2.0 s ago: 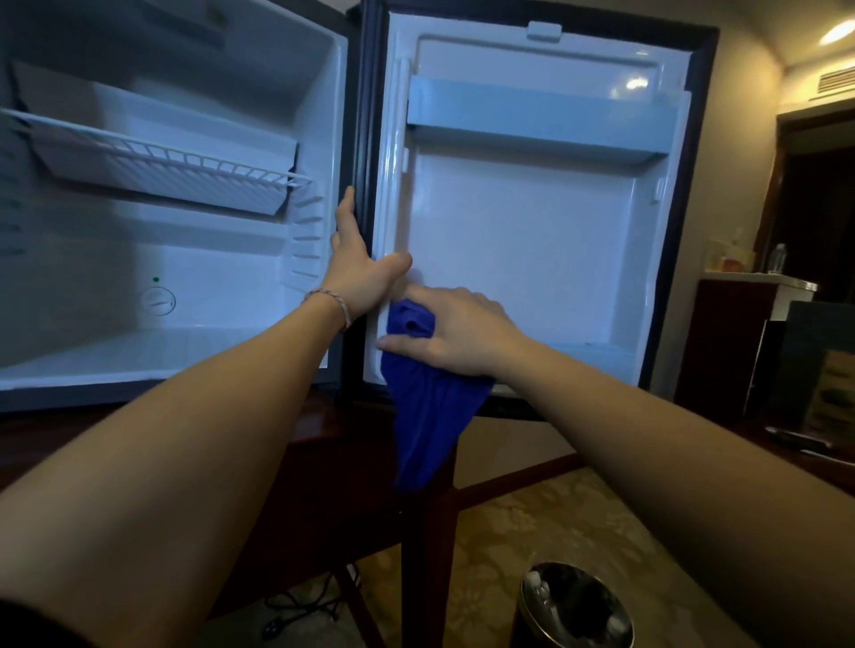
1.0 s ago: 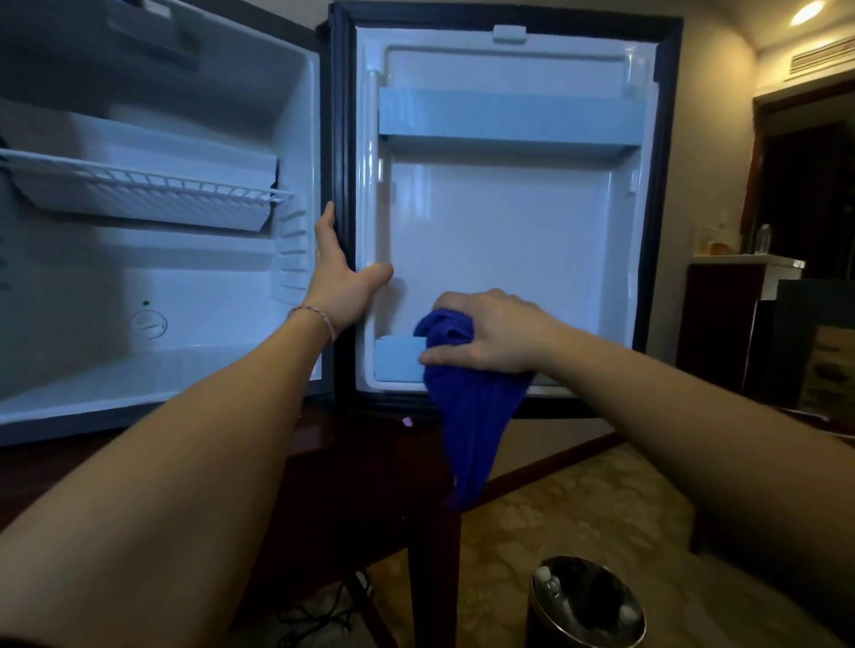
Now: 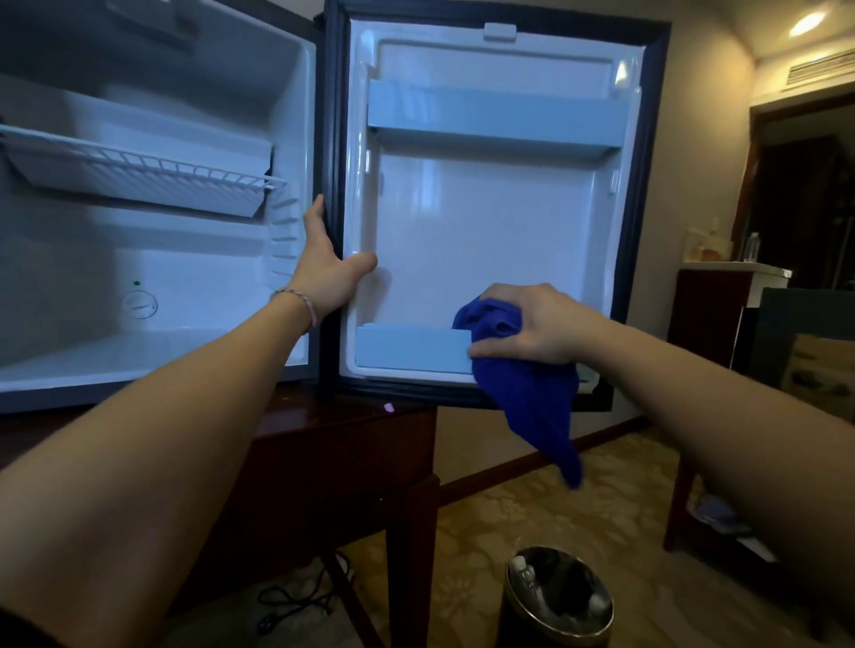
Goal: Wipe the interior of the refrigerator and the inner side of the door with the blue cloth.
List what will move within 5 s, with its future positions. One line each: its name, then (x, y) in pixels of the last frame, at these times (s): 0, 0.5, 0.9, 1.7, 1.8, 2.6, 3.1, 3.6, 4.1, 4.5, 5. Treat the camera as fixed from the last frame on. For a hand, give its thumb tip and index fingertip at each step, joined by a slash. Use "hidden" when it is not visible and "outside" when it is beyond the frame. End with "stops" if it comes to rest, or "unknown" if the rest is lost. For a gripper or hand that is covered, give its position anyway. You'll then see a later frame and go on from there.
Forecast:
blue cloth: (529, 385) (516, 384) (551, 307) (582, 357) (572, 371) (604, 252) (574, 400) (606, 212) (564, 406) (592, 331) (594, 281)
mini fridge door: (492, 211) (486, 209) (485, 209) (473, 205) (474, 207) stops
left hand: (369, 258)/(323, 203) (443, 323)/(432, 326) (454, 310)/(428, 345) (528, 305)/(501, 340) (529, 306)/(500, 342) (522, 313)/(494, 343) (519, 311)/(494, 351) (520, 317)/(498, 348) stops
right hand: (470, 346)/(476, 315) (460, 341)/(472, 305) (548, 247)/(581, 220) (576, 301)/(619, 279) (585, 323)/(621, 307) (612, 192)/(641, 171) (594, 361)/(621, 342) (618, 129)/(649, 112) (585, 368)/(605, 350) (596, 263)/(616, 249) (604, 224)/(630, 203)

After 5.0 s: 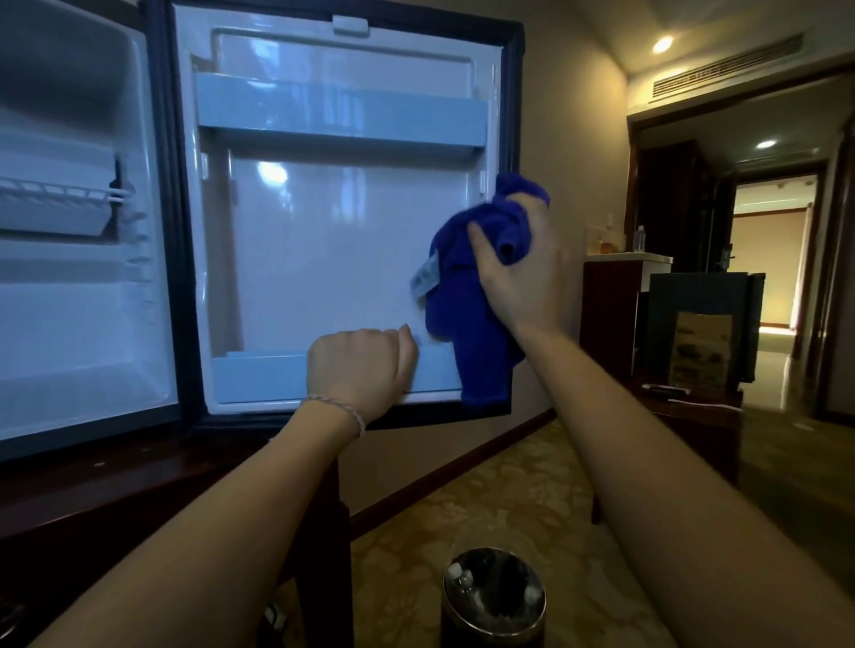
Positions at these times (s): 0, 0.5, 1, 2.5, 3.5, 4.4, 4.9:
blue cloth: (474, 287) (468, 435) (473, 160) (461, 325) (463, 290) (449, 252) (328, 260)
mini fridge door: (347, 216) (348, 217) (349, 222) (344, 227) (344, 224) (346, 227) (345, 236)
left hand: (398, 332)/(380, 370) (389, 340)/(375, 377) (396, 337)/(379, 376) (256, 329)/(203, 243) (254, 330)/(207, 245) (247, 326)/(203, 245) (244, 333)/(201, 245)
right hand: (474, 229)/(499, 207) (475, 376)/(499, 354) (481, 59)/(505, 59) (442, 288)/(479, 251) (454, 262)/(495, 218) (432, 236)/(472, 175) (287, 230)/(333, 177)

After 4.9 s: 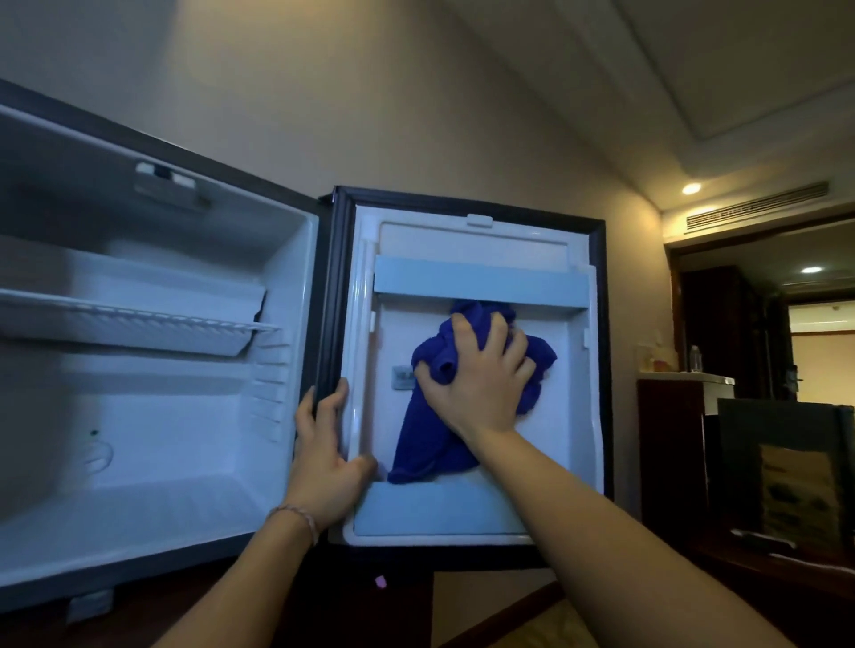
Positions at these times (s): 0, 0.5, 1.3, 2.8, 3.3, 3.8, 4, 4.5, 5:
blue cloth: (448, 394) (421, 383) (417, 390) (489, 422) (469, 419) (433, 415) (449, 415) (473, 417) (470, 228)
mini fridge door: (470, 377) (473, 380) (469, 377) (456, 367) (459, 369) (458, 364) (458, 366) (462, 364) (476, 248)
left hand: (377, 462)/(347, 378) (367, 461)/(349, 381) (381, 459)/(355, 378) (383, 450)/(357, 383) (383, 451)/(356, 383) (384, 448)/(354, 381) (388, 450)/(355, 383) (405, 446)/(349, 388) (381, 144)/(363, 166)
right hand: (417, 367)/(456, 323) (371, 357)/(383, 329) (384, 353)/(395, 332) (479, 420)/(493, 398) (460, 423)/(469, 394) (415, 423)/(425, 390) (439, 428)/(445, 395) (472, 404)/(480, 382) (451, 195)/(450, 186)

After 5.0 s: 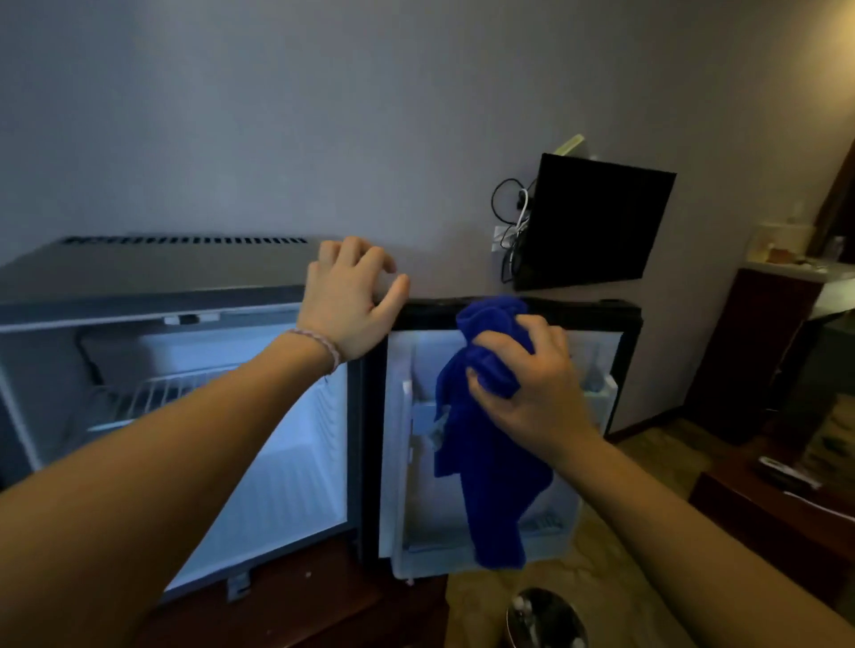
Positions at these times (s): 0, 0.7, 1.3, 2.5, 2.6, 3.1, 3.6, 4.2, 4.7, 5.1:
blue cloth: (489, 434) (459, 415) (541, 405) (464, 427) (463, 424) (555, 397) (472, 425) (497, 380) (472, 369) (493, 391)
mini fridge door: (497, 434) (505, 383) (514, 390) (515, 395) (515, 398) (513, 389) (506, 395) (473, 376) (475, 381) (464, 364)
left hand: (402, 278)/(387, 274) (449, 277)/(417, 304) (451, 279)/(417, 305) (452, 280)/(421, 306) (451, 281)/(422, 307) (454, 277)/(422, 301) (452, 290)/(421, 302) (466, 287)/(442, 306) (492, 287)/(474, 303) (482, 288)/(465, 301)
right hand: (476, 373)/(481, 339) (426, 406)/(432, 380) (510, 390)/(509, 375) (421, 406)/(427, 385) (431, 404)/(434, 384) (526, 380)/(526, 367) (445, 401)/(446, 382) (525, 312)/(533, 313) (502, 301)/(509, 317) (553, 296)/(556, 308)

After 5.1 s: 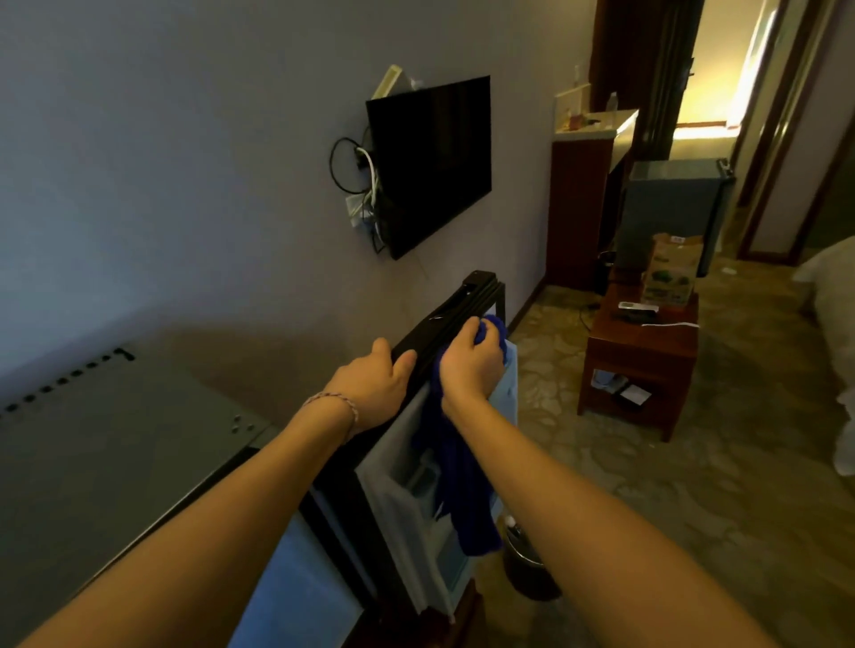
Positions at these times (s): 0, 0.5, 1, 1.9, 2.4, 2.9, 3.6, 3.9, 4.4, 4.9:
blue cloth: (464, 441) (434, 448) (442, 472) (439, 489) (437, 487) (439, 518) (516, 581) (668, 638) outside outside
mini fridge door: (434, 448) (417, 439) (435, 445) (455, 450) (457, 450) (484, 470) (484, 505) (470, 532) (453, 496) (453, 496)
left hand: (412, 351)/(396, 367) (398, 342)/(379, 361) (416, 352)/(396, 370) (432, 360)/(415, 375) (427, 356)/(409, 372) (449, 376)/(430, 386) (452, 422)/(438, 409) (612, 456)/(567, 428) (567, 534)/(508, 466) outside
right hand: (480, 318)/(481, 320) (434, 346)/(429, 353) (470, 339)/(473, 341) (482, 368)/(485, 374) (458, 385)/(450, 397) (392, 487)/(446, 431) (577, 604)/(554, 552) outside/(705, 624) outside outside

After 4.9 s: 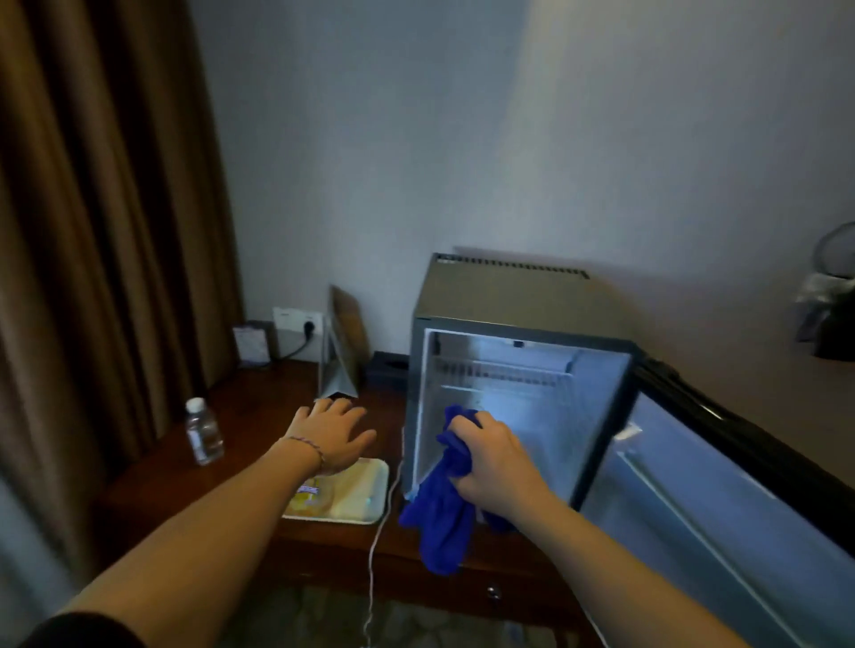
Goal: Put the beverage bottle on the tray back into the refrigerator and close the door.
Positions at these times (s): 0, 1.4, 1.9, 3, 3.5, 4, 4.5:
blue cloth: (445, 497) (313, 418) (304, 423) stops
small clear water bottle: (203, 433) (202, 418) (195, 416) (329, 457) (450, 461) (465, 409) (471, 414)
yellow-capped beverage bottle: (310, 493) (310, 493) (310, 493) (384, 492) (486, 475) (490, 439) (489, 428)
left hand: (375, 430)/(366, 410) (207, 413)/(197, 398) (207, 405)/(203, 400) (347, 425)/(345, 426) (459, 430)/(455, 430) (468, 406)/(467, 410) (464, 404)/(463, 397)
right hand: (450, 469)/(454, 447) (284, 426)/(290, 399) (262, 402)/(279, 398) (380, 457)/(389, 456) (485, 435)/(495, 439) (499, 412)/(498, 419) (492, 408)/(500, 397)

